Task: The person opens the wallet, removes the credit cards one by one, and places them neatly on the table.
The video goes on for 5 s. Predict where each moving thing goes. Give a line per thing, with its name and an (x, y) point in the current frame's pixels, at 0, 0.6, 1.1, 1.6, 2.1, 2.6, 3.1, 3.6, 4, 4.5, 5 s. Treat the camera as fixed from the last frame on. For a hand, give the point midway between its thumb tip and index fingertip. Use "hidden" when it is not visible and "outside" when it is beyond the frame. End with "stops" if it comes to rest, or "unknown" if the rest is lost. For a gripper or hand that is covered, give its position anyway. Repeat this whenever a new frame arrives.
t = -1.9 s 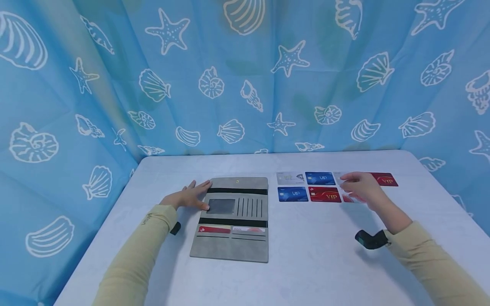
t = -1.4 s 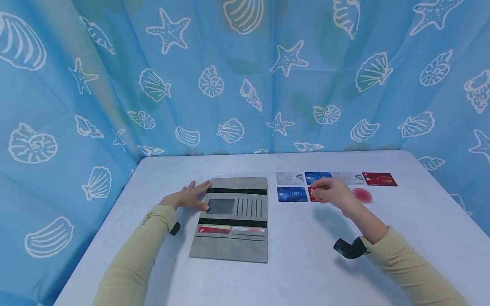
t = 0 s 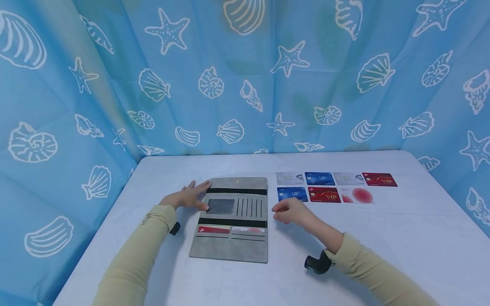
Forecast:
right hand: (276, 211) (268, 221) (266, 225) (265, 226) (265, 227) (265, 227) (265, 224) (266, 217) stops

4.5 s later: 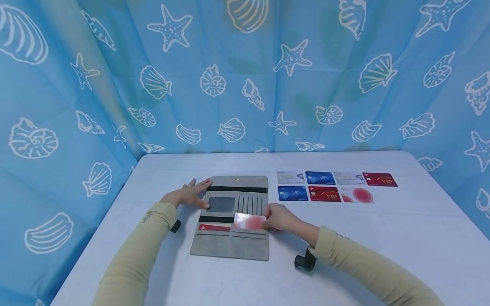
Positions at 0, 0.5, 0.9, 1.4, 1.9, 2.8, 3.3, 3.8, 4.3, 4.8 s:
white card with red circle: (250, 222) (249, 221) (249, 219) (251, 218) (255, 209) (272, 195) (290, 191) (307, 186) (327, 183) (343, 180)
right hand: (265, 220) (265, 216) (265, 211) (266, 210) (270, 203) (288, 187) (305, 181) (324, 175) (344, 171) (361, 171)

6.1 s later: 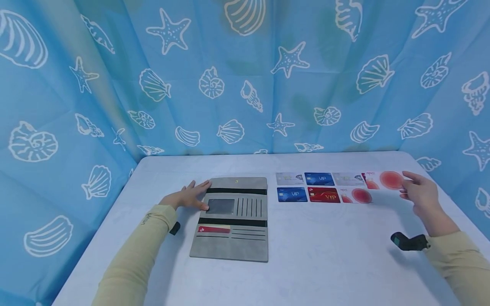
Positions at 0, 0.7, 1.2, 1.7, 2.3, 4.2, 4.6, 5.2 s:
white card with red circle: (384, 180) (390, 187) (389, 194) stops
right hand: (400, 173) (404, 181) (403, 187) (402, 189) (394, 193) unknown

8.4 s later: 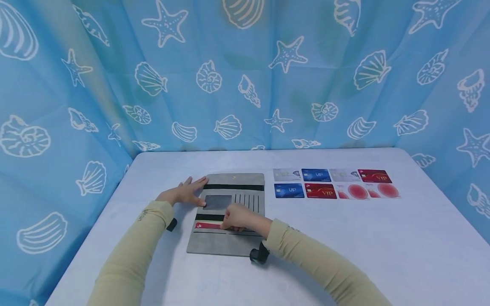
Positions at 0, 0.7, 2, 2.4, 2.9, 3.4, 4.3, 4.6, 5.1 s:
red VIP card: (211, 226) (212, 224) (212, 222) (214, 218) (217, 213) (233, 207) (267, 197) (276, 198) (288, 201)
right hand: (228, 225) (229, 220) (226, 218) (228, 212) (232, 206) (248, 198) (282, 188) (290, 189) (300, 192)

